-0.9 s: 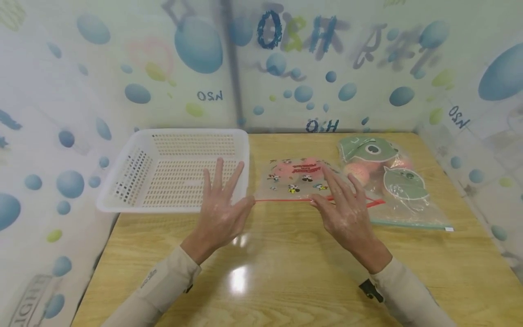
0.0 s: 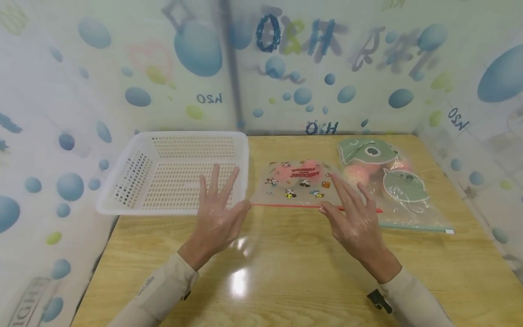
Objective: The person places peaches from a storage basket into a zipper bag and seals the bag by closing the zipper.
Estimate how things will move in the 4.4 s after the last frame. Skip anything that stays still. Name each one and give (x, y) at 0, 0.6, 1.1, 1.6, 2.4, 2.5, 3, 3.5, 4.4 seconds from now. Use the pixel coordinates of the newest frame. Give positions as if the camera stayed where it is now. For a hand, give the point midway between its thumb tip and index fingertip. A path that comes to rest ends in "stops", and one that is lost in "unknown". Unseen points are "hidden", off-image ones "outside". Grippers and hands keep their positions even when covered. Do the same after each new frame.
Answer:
Mickey-print zipper bag with red seal, holding peaches: (302, 184) (301, 184) (302, 184) (302, 184) (303, 184) (303, 184) (304, 185) (304, 192) (305, 212)
left hand: (242, 207) (240, 205) (240, 205) (236, 205) (236, 207) (236, 208) (236, 209) (238, 229) (268, 243)
right hand: (317, 203) (324, 205) (330, 206) (336, 206) (348, 210) (350, 210) (362, 214) (363, 230) (335, 236)

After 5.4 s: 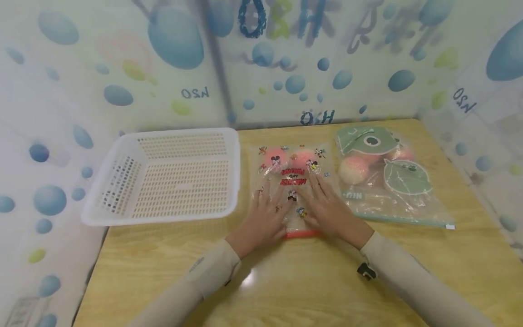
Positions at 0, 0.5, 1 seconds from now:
Mickey-print zipper bag with red seal, holding peaches: (293, 189) (288, 169) (288, 170)
left hand: (285, 213) (283, 195) (281, 200)
right hand: (295, 201) (289, 178) (288, 180)

